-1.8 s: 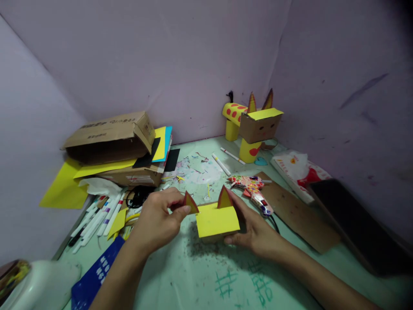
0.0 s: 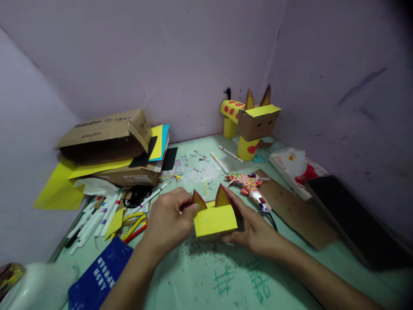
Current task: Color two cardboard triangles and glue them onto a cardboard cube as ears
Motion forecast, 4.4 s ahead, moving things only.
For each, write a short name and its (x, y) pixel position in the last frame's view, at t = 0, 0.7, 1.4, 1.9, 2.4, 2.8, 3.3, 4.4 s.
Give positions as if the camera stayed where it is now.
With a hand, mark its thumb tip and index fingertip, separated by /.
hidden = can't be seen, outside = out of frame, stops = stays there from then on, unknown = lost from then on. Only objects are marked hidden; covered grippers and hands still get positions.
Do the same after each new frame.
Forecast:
right hand: (222, 241)/(220, 187) (222, 241)/(220, 186) (221, 241)/(220, 187) (221, 240)/(220, 187) (244, 198)/(238, 178) (227, 198)/(223, 195) (227, 198)/(226, 202) (227, 198)/(226, 202)

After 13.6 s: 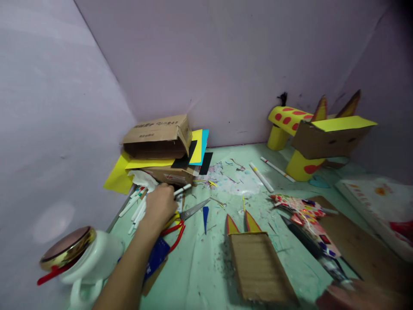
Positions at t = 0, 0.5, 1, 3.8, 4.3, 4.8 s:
cardboard cube with yellow top: (259, 267) (259, 267) (257, 266) hidden (239, 236) (238, 234)
colored cardboard triangle ear: (231, 226) (231, 226) (234, 224) hidden (217, 200) (216, 199)
colored cardboard triangle ear: (251, 223) (251, 223) (253, 223) hidden (236, 196) (234, 195)
black pen: hidden hidden hidden (304, 257) (278, 264) (278, 264)
floral hot glue gun: (306, 215) (306, 215) (306, 215) (306, 215) (301, 208) (301, 210)
left hand: (175, 197)/(170, 196) (190, 211)/(186, 195) (255, 301)/(226, 216) unknown

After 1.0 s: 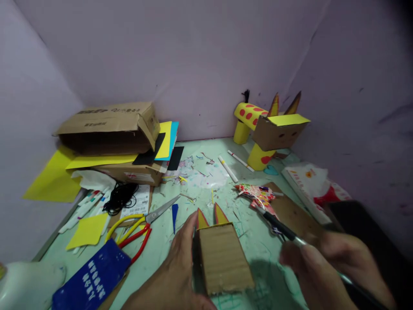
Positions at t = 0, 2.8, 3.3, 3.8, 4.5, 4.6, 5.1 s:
cardboard cube with yellow top: (223, 257) hidden (206, 232) stops
colored cardboard triangle ear: (202, 220) hidden (185, 198) stops
colored cardboard triangle ear: (219, 215) hidden (204, 192) (202, 190) stops
black pen: hidden (264, 244) (248, 260) stops
floral hot glue gun: (257, 197) (257, 197) (258, 196) (258, 198) (269, 207) (268, 213) (261, 224)

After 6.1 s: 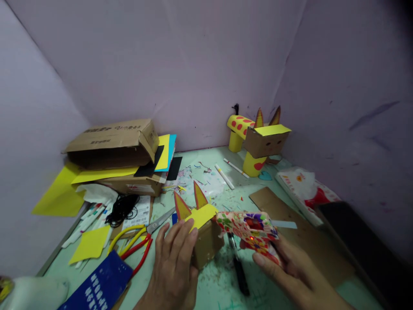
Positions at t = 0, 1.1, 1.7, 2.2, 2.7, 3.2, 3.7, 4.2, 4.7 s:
cardboard cube with yellow top: (205, 235) (205, 236) (207, 236) (212, 244) (218, 248) (216, 251) stops
colored cardboard triangle ear: (181, 208) (182, 208) (182, 207) (189, 209) (195, 210) stops
colored cardboard triangle ear: (199, 196) (200, 197) (200, 197) (207, 203) (214, 205) stops
floral hot glue gun: (248, 229) (249, 231) (251, 229) (255, 205) (256, 208) stops
left hand: (186, 258)/(197, 230) (188, 258)/(197, 230) (188, 258)/(193, 229) (199, 262)/(189, 221) (198, 264)/(200, 229) (189, 267)/(202, 233) (190, 271)/(204, 237) stops
right hand: (253, 252)/(243, 235) (254, 255)/(252, 252) (257, 253)/(251, 244) (255, 213)/(260, 228) (235, 240)/(229, 208) (225, 239)/(220, 233) (224, 241)/(223, 238) (224, 241)/(223, 240) (225, 244)/(227, 238)

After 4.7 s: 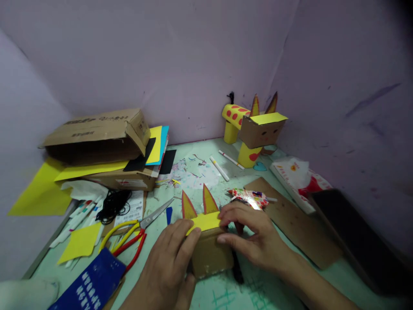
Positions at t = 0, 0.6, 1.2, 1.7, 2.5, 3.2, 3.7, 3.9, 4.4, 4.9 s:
cardboard cube with yellow top: (210, 245) (209, 245) (209, 243) (209, 244) (209, 242) (200, 233) (191, 226) (192, 227) (200, 231) (213, 247)
colored cardboard triangle ear: (188, 207) (188, 207) (186, 205) (188, 205) (186, 205) (180, 200) (175, 198) (174, 198) (180, 203) (188, 212)
colored cardboard triangle ear: (209, 201) (209, 201) (207, 198) (209, 198) (207, 198) (198, 192) (191, 187) (191, 187) (198, 193) (207, 204)
black pen: (237, 270) (237, 270) (237, 270) (237, 270) (237, 270) (230, 244) (233, 254) (234, 256) (246, 270) (316, 247)
left hand: (183, 264)/(199, 231) (183, 266)/(199, 233) (181, 264)/(194, 229) (181, 263)/(197, 229) (181, 262)/(195, 230) (182, 249)/(178, 214) (180, 251)/(165, 207) (182, 249)/(166, 208) (187, 260)/(175, 213) (192, 271)/(188, 224)
right hand: (220, 237)/(221, 231) (223, 236)/(215, 233) (237, 219)/(233, 209) (226, 232)/(216, 219) (233, 226)/(225, 218) (229, 229)/(227, 234) (231, 232)/(230, 236) (233, 240)/(228, 238) (242, 250)/(229, 252) (275, 230)/(273, 229)

